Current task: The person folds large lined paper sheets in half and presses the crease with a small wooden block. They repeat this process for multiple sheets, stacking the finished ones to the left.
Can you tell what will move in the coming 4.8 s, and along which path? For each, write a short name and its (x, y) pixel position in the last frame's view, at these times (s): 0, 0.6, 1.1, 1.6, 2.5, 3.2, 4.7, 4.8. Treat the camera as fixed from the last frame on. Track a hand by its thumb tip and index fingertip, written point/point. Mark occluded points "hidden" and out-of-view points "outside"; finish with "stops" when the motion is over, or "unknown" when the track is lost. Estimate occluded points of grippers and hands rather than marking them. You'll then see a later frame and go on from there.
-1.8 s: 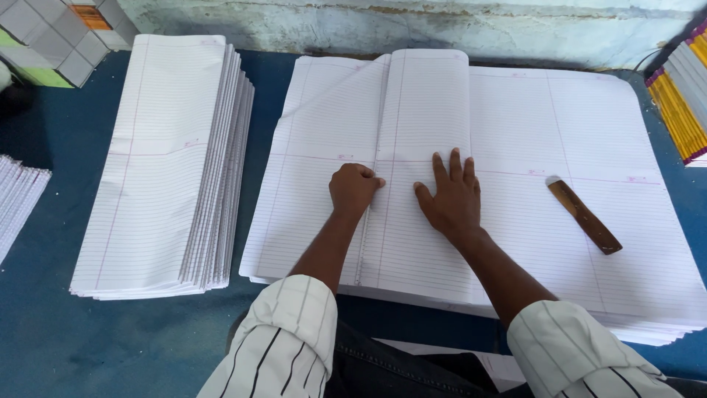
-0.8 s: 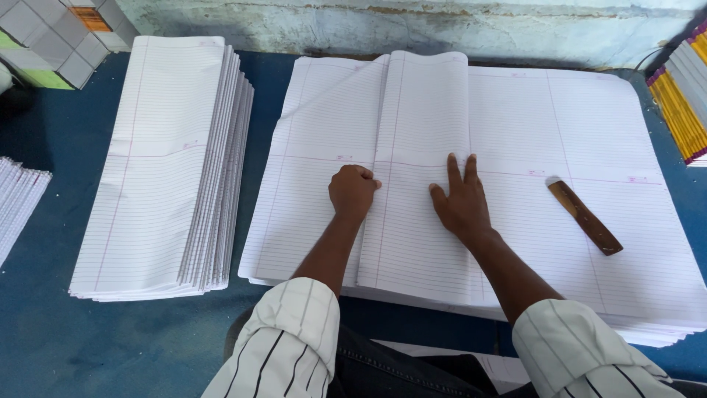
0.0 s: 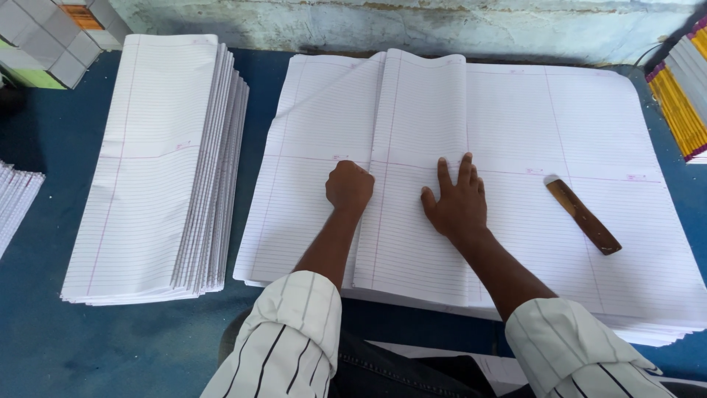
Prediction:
flat brown wooden creasing block: (583, 216) (583, 216) (582, 215) (581, 214) (460, 180) (471, 189) (459, 84) (460, 80)
left hand: (360, 177)/(360, 183) (383, 177)/(381, 174) (390, 188)/(382, 172) (395, 203)/(385, 163) (395, 206)/(394, 153) (394, 208)/(392, 156) stops
right hand: (425, 190)/(445, 160) (427, 185)/(447, 155) (520, 181)/(531, 153) (581, 225)/(583, 210) (464, 186)/(448, 162) (470, 198)/(462, 173) (461, 99)/(460, 79) (461, 95)/(462, 75)

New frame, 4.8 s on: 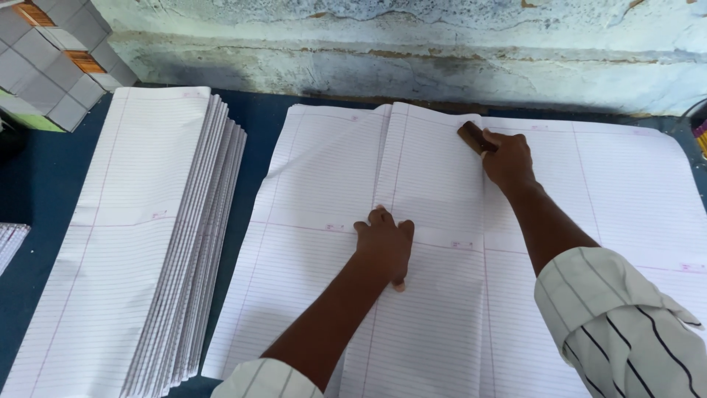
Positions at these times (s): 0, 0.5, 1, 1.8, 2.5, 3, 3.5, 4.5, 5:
flat brown wooden creasing block: (482, 146) (484, 126) (487, 144) (491, 214) (493, 266) (497, 319) (497, 369) outside outside
left hand: (400, 291)/(399, 226) (400, 292)/(399, 227) (399, 291)/(400, 228) (402, 303)/(400, 220) (407, 292)/(396, 238) (410, 289)/(394, 239) (408, 283)/(387, 248) (409, 281)/(381, 250) (408, 285)/(381, 258)
right hand: (483, 154)/(484, 131) (487, 136)/(489, 115) (486, 152)/(488, 130) (488, 216)/(486, 189) (491, 263)/(481, 233) (496, 310)/(482, 277) (501, 354)/(479, 318) outside/(472, 379) outside/(480, 384)

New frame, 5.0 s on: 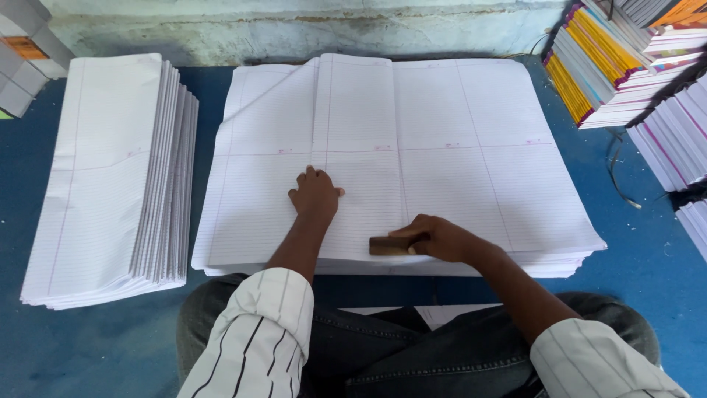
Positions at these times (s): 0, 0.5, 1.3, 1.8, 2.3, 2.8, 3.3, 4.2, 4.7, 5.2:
flat brown wooden creasing block: (402, 245) (508, 173) (603, 242) (601, 248) stops
folded bundle of lined sheets: (355, 154) (355, 152) (352, 155) (353, 154) (356, 155) (355, 156) (355, 151) (360, 152) (345, 146) (232, 121)
left hand: (341, 191)/(318, 176) (340, 190)/(316, 176) (337, 193)/(314, 176) (338, 193)/(315, 175) (339, 193)/(317, 175) (341, 193)/(317, 175) (342, 195)/(319, 174) (340, 192)/(327, 190) (313, 183)/(312, 171) (200, 163)/(196, 149)
right hand: (413, 250)/(393, 235) (514, 177)/(512, 155) (606, 249)/(607, 236) (596, 197)/(604, 171) (452, 173)/(460, 157) (392, 203)/(408, 191) (382, 193)/(393, 190) (386, 194)/(400, 187) (363, 187)/(378, 166) (252, 163)/(271, 141)

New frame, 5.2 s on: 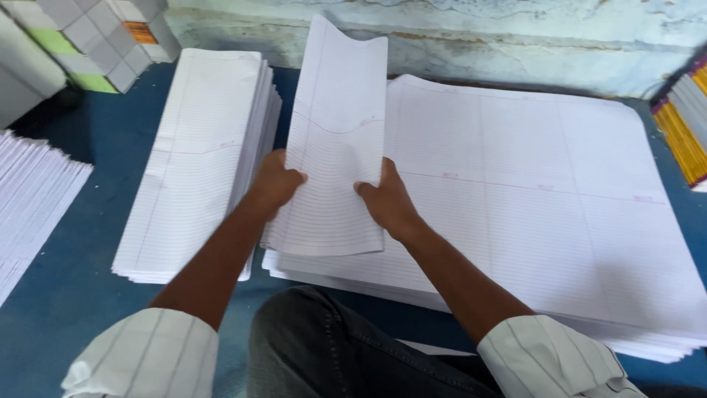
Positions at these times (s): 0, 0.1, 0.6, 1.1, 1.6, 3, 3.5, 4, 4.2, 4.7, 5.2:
folded bundle of lined sheets: (337, 137) (315, 132) (210, 135) (201, 153) (210, 153) (207, 161) stops
left hand: (304, 173)/(299, 159) (281, 172)/(279, 157) (173, 179)/(166, 164) (155, 197)/(144, 183) (168, 201)/(143, 186) (213, 183)/(220, 159) (338, 192)/(341, 181) (426, 249)/(419, 229) (446, 254)/(447, 232) (504, 268)/(511, 251) (537, 277)/(547, 263)
right hand: (356, 183)/(373, 163) (334, 180)/(350, 162) (217, 195)/(239, 162) (196, 220)/(228, 188) (211, 215)/(246, 179) (266, 184)/(288, 156) (395, 211)/(402, 199) (505, 245)/(508, 244) (550, 249)/(550, 250) (645, 275)/(647, 271) (681, 306)/(704, 299)

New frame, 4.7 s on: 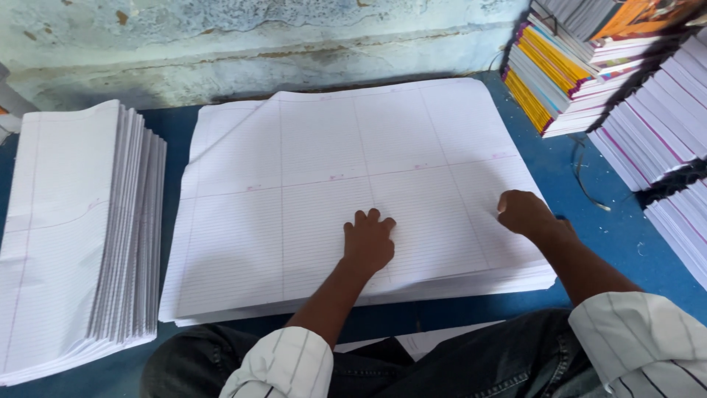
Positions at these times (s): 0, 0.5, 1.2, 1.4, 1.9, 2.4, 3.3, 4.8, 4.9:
left hand: (383, 242)/(389, 225) (411, 241)/(420, 227) (430, 243)/(436, 225) (430, 243)/(436, 226) (480, 245)/(470, 227) (525, 221)/(511, 213) (490, 184)/(490, 194) (508, 163)/(483, 172) (507, 164)/(485, 173)
right hand: (501, 214)/(503, 210) (534, 231)/(551, 220) (540, 230)/(548, 227) (546, 219)/(552, 224) (564, 238)/(570, 253) (565, 243)/(564, 260) (549, 260)/(559, 269) (547, 269)/(543, 265) (544, 267)/(540, 263)

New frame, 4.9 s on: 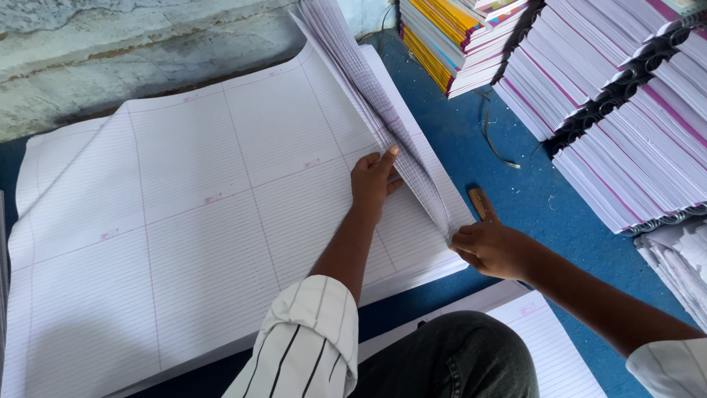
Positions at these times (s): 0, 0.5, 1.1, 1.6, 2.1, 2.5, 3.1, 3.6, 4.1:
left hand: (396, 149)/(382, 157) (398, 155)/(389, 155) (403, 155)/(398, 156) (402, 158)/(400, 156) (399, 160)/(398, 158) (400, 172)/(373, 146) (401, 156)/(396, 156) (392, 161)/(398, 168) (389, 159)/(395, 168)
right hand: (453, 254)/(450, 250) (460, 253)/(450, 251) (457, 258)/(450, 249) (459, 254)/(448, 252) (458, 256)/(455, 251) (458, 254)/(451, 252) (461, 255)/(450, 252) (452, 252)/(453, 251) (435, 161)/(440, 179)

